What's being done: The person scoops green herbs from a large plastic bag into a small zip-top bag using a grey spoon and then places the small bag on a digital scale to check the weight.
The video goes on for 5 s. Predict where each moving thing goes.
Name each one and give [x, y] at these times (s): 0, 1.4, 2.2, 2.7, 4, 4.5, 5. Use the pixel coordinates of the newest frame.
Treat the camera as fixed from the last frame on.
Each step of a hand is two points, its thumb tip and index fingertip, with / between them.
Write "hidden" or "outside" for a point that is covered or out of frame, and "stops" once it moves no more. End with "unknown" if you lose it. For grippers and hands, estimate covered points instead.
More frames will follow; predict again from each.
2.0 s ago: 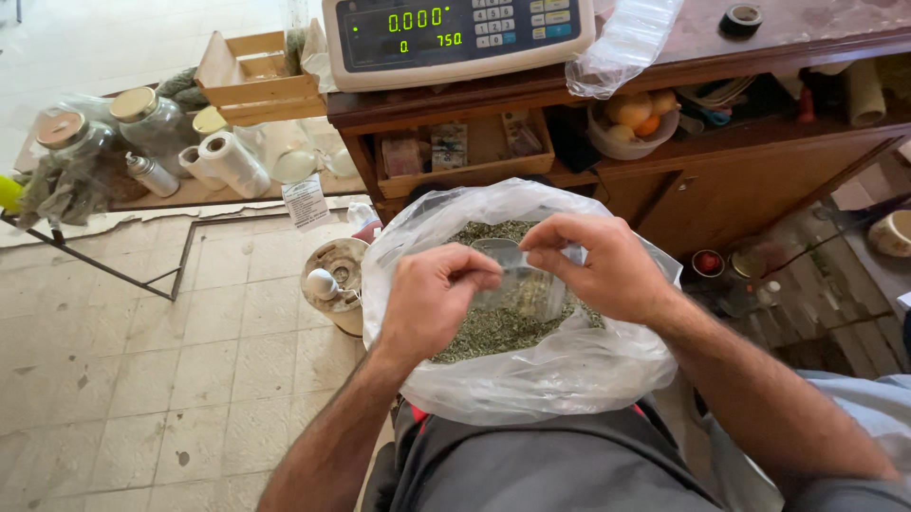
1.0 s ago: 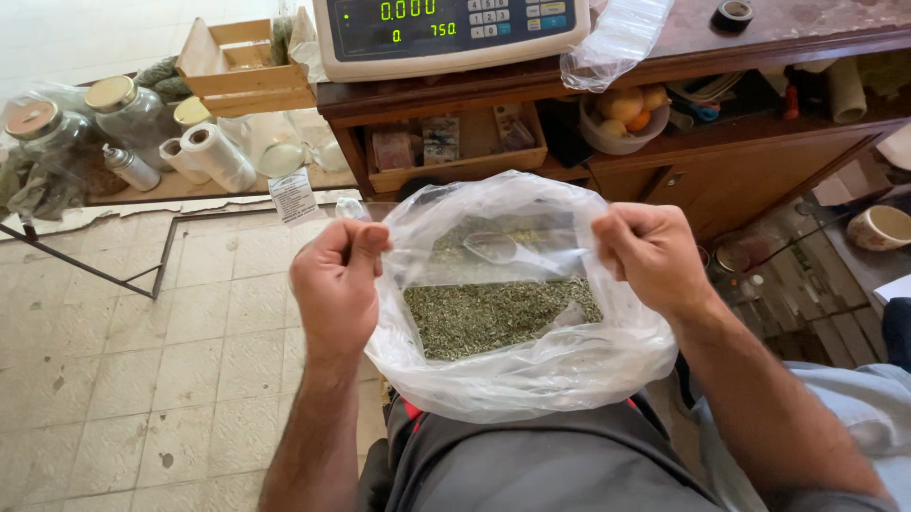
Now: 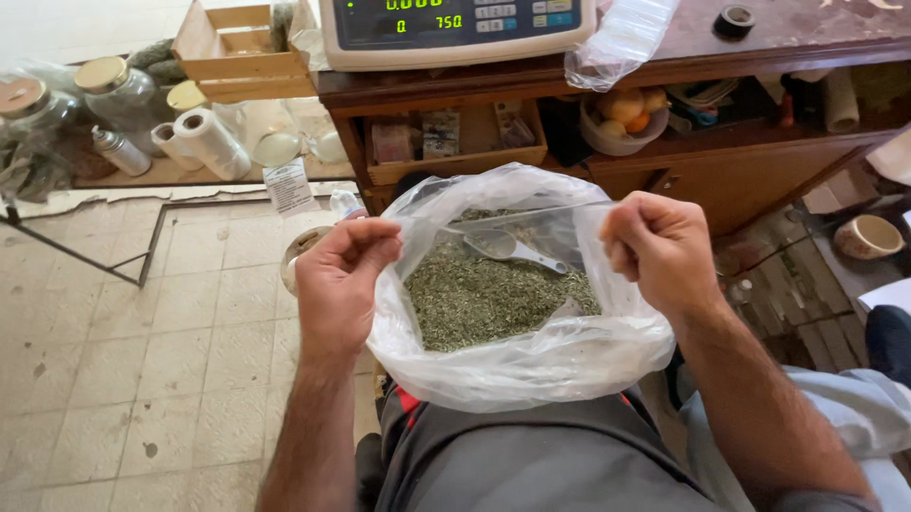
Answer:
small clear plastic bag: [498, 225] [494, 239] [504, 229] [539, 247] [555, 293] [559, 292] [547, 289]
left hand: [400, 237]/[397, 223] [389, 242]/[376, 220] [389, 249]/[385, 234] [432, 274]/[428, 273] unknown
right hand: [611, 201]/[608, 246] [598, 236]/[586, 201] [610, 239]/[621, 206] [649, 231]/[655, 230] [568, 253]/[568, 248] [574, 254]/[576, 249] [563, 257]/[567, 257]

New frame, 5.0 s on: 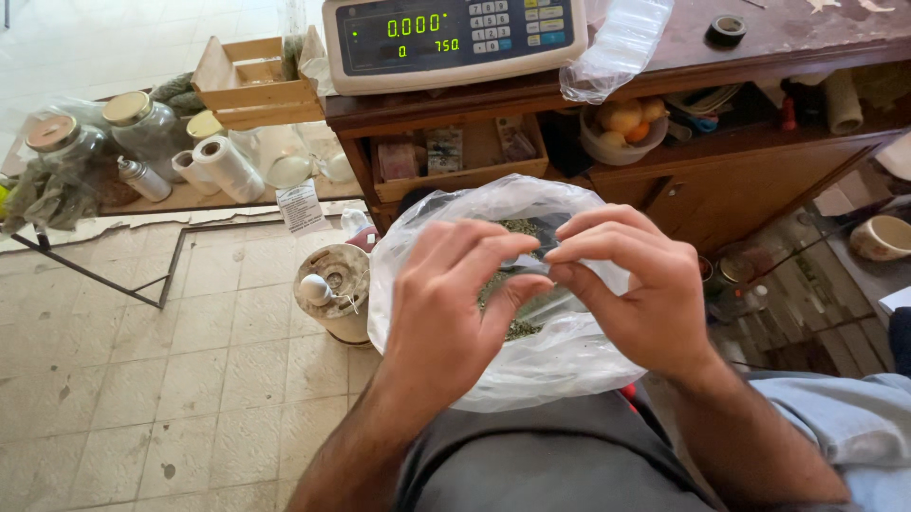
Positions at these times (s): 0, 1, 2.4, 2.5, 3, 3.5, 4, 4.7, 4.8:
small clear plastic bag: [535, 292] [539, 283] [520, 265] [522, 260] [525, 248] [515, 249] [516, 260] [474, 237] [477, 238]
left hand: [545, 274]/[534, 256] [533, 269]/[534, 260] [512, 256]/[507, 257] [502, 250]/[497, 254] [528, 267]/[513, 269] [486, 258]/[485, 263] [497, 254]/[513, 253] [453, 238]/[470, 236] [456, 238]/[472, 236]
right hand: [550, 261]/[553, 260] [557, 255]/[556, 253] [542, 265]/[547, 266] [543, 268]/[550, 270] [537, 269]/[539, 279] [543, 266]/[548, 282] [525, 274]/[527, 284] [529, 271]/[511, 247] [533, 271]/[514, 243]

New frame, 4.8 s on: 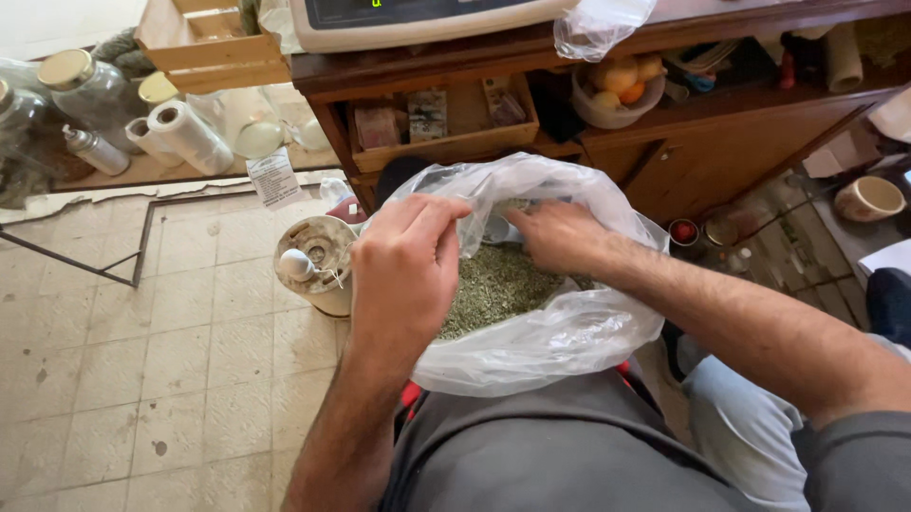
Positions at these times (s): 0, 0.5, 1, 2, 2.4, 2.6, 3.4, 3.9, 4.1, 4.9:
small clear plastic bag: [474, 216] [481, 226] [485, 261] [494, 243] [520, 244] [526, 246] [508, 253] [502, 231] [499, 227] [502, 223]
grey plastic spoon: [500, 228] [518, 243] [538, 260] [598, 234] [586, 246] [581, 246] [580, 287] [574, 271] [572, 266] [563, 260]
left hand: [451, 217]/[469, 215] [459, 225]/[476, 224] [469, 268]/[479, 262] [484, 245]/[491, 221] [503, 251]/[520, 217] [507, 251]/[524, 221] [500, 267]/[509, 234] [517, 264]/[526, 241] [514, 260]/[526, 241] [509, 261]/[514, 252]
right hand: [528, 245]/[508, 216] [528, 224]/[512, 231] [557, 256]/[546, 252] [651, 246]/[637, 236] [639, 256]/[623, 248] [624, 271]/[613, 250] [617, 307]/[607, 283] [602, 302]/[597, 271] [599, 301]/[595, 269] [588, 300]/[586, 271]

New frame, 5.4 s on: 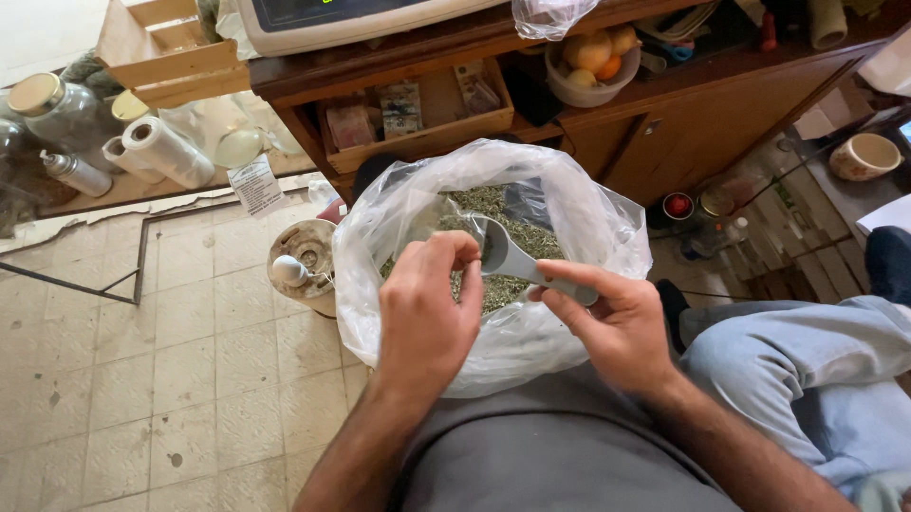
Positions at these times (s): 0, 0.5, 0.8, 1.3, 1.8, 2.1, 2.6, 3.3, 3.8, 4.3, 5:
small clear plastic bag: [448, 225] [450, 255] [450, 263] [450, 265] [453, 268] [456, 270] [452, 267] [458, 261] [462, 269] [471, 264] [475, 252]
grey plastic spoon: [512, 257] [515, 261] [504, 264] [495, 264] [493, 264] [493, 266] [498, 266] [505, 265] [513, 265] [515, 258] [516, 249]
left hand: [472, 263]/[476, 255] [441, 284]/[459, 212] [435, 286]/[463, 210] [448, 280]/[456, 238] [446, 289]/[461, 242] [459, 297]/[473, 237] [465, 313]/[480, 219] [470, 288]/[498, 209] [477, 241]/[477, 244] [492, 233]/[494, 236] [511, 304]/[500, 200]
right hand: [544, 295]/[540, 263] [563, 290]/[557, 260] [550, 286]/[542, 256] [538, 283]/[528, 252] [534, 282]/[522, 254] [533, 283]/[517, 255] [537, 280]/[521, 258] [552, 274]/[533, 252] [559, 273]/[539, 252] [559, 267]/[542, 246] [562, 260]/[546, 235]

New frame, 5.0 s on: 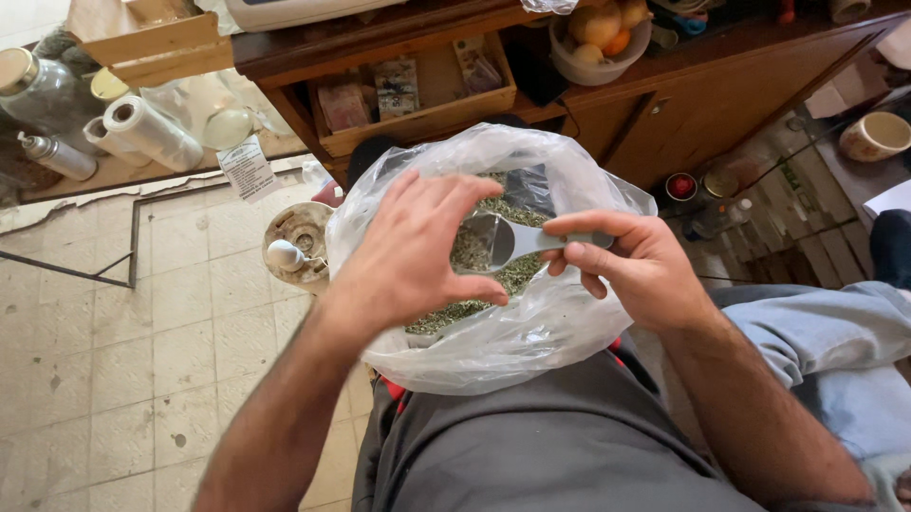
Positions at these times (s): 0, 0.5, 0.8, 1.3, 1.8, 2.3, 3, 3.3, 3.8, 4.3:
small clear plastic bag: [474, 245] [468, 232] [469, 227] [460, 245] [450, 237] [437, 228] [466, 248] [492, 290] [394, 298] [478, 252]
grey plastic spoon: [518, 240] [515, 236] [508, 239] [497, 245] [497, 245] [491, 239] [495, 260] [507, 266] [404, 291] [480, 251]
left hand: [512, 300]/[501, 189] [490, 264]/[483, 264] [495, 257]/[484, 262] [476, 281]/[464, 214] [489, 273]/[488, 211] [470, 256]/[471, 257] [478, 260]/[478, 271] [496, 255]/[490, 268] [543, 229]/[557, 235] [493, 208]/[499, 208]
right hand: [566, 252]/[549, 225] [562, 248]/[545, 224] [549, 256]/[532, 230] [542, 258]/[525, 232] [536, 260]/[520, 231] [535, 261]/[516, 230] [514, 269]/[510, 239] [518, 263]/[507, 258] [527, 252]/[534, 252] [565, 215]/[561, 219]

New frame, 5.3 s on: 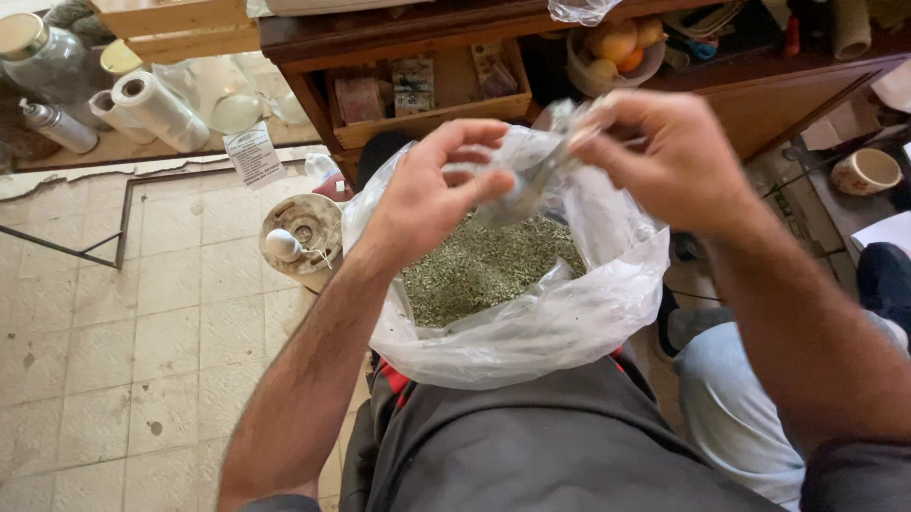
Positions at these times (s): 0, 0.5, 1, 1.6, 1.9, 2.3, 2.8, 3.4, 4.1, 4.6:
small clear plastic bag: [534, 171] [566, 120] [537, 153] [527, 135] [543, 117] [507, 183] [507, 220] [537, 244] [556, 227] [467, 232]
grey plastic spoon: [531, 181] [553, 139] [540, 160] [522, 154] [550, 119] [520, 165] [512, 219] [547, 246] [597, 205] [670, 172]
left hand: [513, 186]/[509, 142] [497, 213]/[499, 186] [546, 190]/[546, 162] [490, 239]/[492, 173] [489, 229]/[492, 206] [494, 239]/[489, 158] [501, 200]/[503, 189] [530, 215]/[536, 221] [565, 281]/[572, 174] [481, 244]/[497, 190]
right hand: [570, 141]/[573, 146] [623, 54]/[637, 66] [581, 105]/[587, 111] [585, 70]/[586, 77] [625, 16]/[608, 15] [543, 118]/[548, 126] [536, 234]/[549, 233] [593, 270]/[618, 276] [674, 180]/[731, 152] [751, 164]/[774, 146]

